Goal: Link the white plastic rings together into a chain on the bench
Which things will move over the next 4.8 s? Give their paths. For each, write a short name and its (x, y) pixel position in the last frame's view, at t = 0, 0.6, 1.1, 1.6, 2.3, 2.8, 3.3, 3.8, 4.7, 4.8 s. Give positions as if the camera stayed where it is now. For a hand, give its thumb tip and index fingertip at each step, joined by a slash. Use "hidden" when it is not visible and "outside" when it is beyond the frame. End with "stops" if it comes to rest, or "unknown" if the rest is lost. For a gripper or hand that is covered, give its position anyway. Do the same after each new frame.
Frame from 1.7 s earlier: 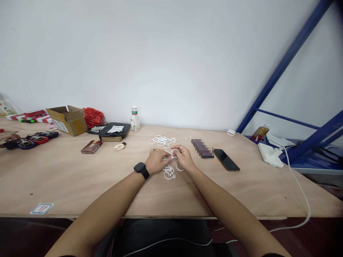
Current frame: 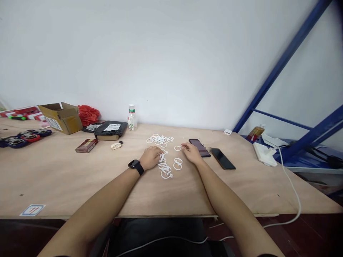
white plastic ring: (177, 148) (176, 150) (175, 151) (172, 152) (165, 153) (166, 153) (167, 155) hidden hidden hidden
white plastic ring: hidden (171, 139) (171, 139) (171, 139) (171, 139) (171, 139) (171, 139) (171, 140) (167, 150) (167, 151)
left hand: (159, 155)/(164, 154) (165, 155)/(167, 153) (166, 155)/(169, 154) (167, 159)/(168, 156) (165, 152)/(164, 157) (166, 152)/(163, 158) (169, 154)/(165, 160) (163, 158)/(168, 153) (166, 152)/(168, 150) (167, 152)/(167, 153)
right hand: (182, 147)/(180, 144) (179, 150)/(177, 148) (175, 152)/(173, 149) (175, 153)/(174, 153) (167, 154)/(164, 151) (169, 153)/(165, 151) (171, 154)/(166, 155) (173, 144)/(168, 139) (168, 151)/(167, 154) (168, 152)/(168, 155)

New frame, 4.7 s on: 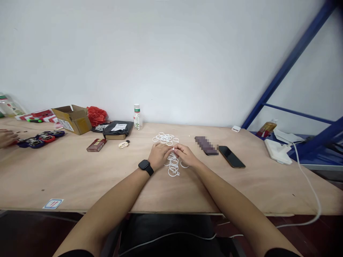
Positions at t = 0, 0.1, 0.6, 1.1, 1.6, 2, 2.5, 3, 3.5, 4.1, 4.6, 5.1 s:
white plastic ring: hidden hidden hidden hidden hidden (179, 145) (173, 148) (173, 149) (174, 151) (174, 151) (173, 149) hidden
left hand: (172, 150)/(174, 148) (173, 150)/(174, 151) (175, 153)/(174, 154) (176, 154)/(175, 153) (171, 152)/(170, 151) (173, 152)/(172, 153) (172, 148)/(168, 154) (174, 150)/(168, 157) stops
right hand: (174, 149)/(174, 152) (174, 150)/(174, 153) (177, 153)/(174, 155) (178, 152)/(175, 155) (179, 144)/(176, 139) (180, 146)/(176, 142) (172, 148)/(172, 146) (174, 149)/(173, 149) (173, 150)/(173, 150) (174, 151)/(173, 150) (176, 149)/(171, 145) (173, 148)/(169, 145)

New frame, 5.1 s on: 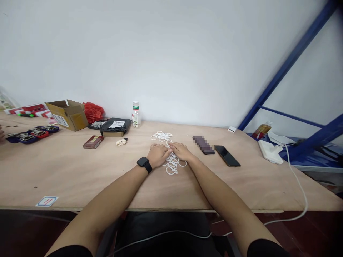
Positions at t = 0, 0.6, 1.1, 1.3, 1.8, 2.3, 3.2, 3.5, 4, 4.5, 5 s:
white plastic ring: hidden hidden hidden hidden hidden (168, 136) (169, 144) (166, 146) (164, 148) hidden hidden
left hand: (172, 150)/(168, 155) (168, 145)/(169, 147) (169, 147)/(170, 150) (170, 148)/(170, 151) (170, 149)/(169, 150) (171, 152)/(169, 152) (168, 146)/(168, 142) (165, 144)/(166, 142) (159, 145)/(163, 144) (168, 150)/(171, 150) (169, 151)/(170, 152)
right hand: (171, 146)/(167, 144) (172, 149)/(168, 145) (173, 147)/(169, 144) (173, 148)/(169, 147) (175, 142)/(171, 137) (169, 140)/(167, 139) (172, 146)/(171, 144) (170, 149)/(167, 148) (166, 157)/(162, 153) (183, 136)/(182, 131) (183, 138)/(182, 134)

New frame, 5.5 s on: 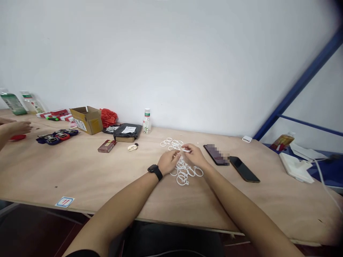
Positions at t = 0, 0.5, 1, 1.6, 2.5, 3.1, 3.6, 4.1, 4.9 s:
white plastic ring: hidden hidden hidden (185, 147) (185, 149) (179, 154) (179, 154) (180, 154) hidden
left hand: (180, 154)/(182, 152) (181, 155)/(182, 154) (183, 158)/(184, 156) (184, 164)/(181, 163) (183, 161)/(183, 158) (180, 156)/(179, 154) (178, 155)/(180, 154) (178, 155)/(182, 153) (178, 161)/(180, 162)
right hand: (187, 152)/(182, 147) (184, 155)/(182, 152) (185, 157)/(182, 155) (182, 155)/(179, 153) (186, 152)/(183, 148) (180, 154)/(179, 153) (180, 156)/(178, 155) (182, 156)/(179, 155) (187, 152)/(185, 145)

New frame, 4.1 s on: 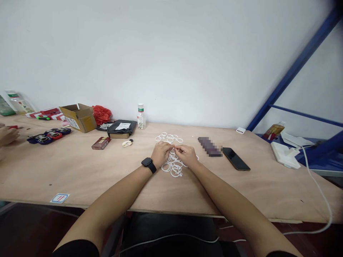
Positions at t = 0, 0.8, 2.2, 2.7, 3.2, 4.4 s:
white plastic ring: (180, 140) (179, 141) (175, 150) hidden hidden hidden
white plastic ring: hidden hidden hidden (170, 139) (181, 143) (178, 148)
left hand: (171, 148)/(176, 147) (171, 155)/(174, 156) (177, 152)/(173, 156) (174, 153)/(172, 153) (173, 150)/(172, 147) (176, 149)/(178, 146)
right hand: (175, 149)/(172, 148) (182, 145)/(179, 139) (178, 150)/(175, 152) (173, 143)/(167, 141) (181, 141)/(179, 142) (182, 149)/(177, 146)

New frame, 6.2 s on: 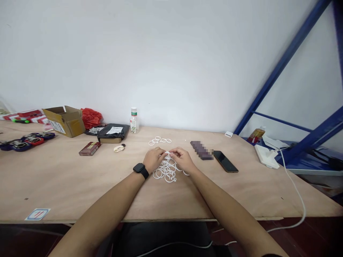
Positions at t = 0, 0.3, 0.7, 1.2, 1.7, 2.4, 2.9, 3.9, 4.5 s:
white plastic ring: (169, 141) (169, 141) (169, 141) (168, 142) (169, 153) (168, 156) (168, 156) hidden hidden
white plastic ring: hidden hidden hidden hidden hidden (152, 144) (152, 144) (150, 150) (169, 152)
left hand: (167, 153)/(167, 154) (169, 153)/(167, 158) (171, 155)/(169, 160) (171, 158)/(166, 161) (167, 153)/(169, 149) (165, 155)/(168, 155) (164, 157)/(169, 155) (151, 150)/(151, 152) (167, 153)/(167, 155)
right hand: (170, 154)/(169, 152) (171, 154)/(168, 151) (176, 155)/(171, 154) (170, 145)/(166, 141) (172, 152)/(171, 151) (170, 156)/(169, 155) (170, 157)/(170, 156) (171, 157)/(169, 158) (174, 153)/(171, 147)

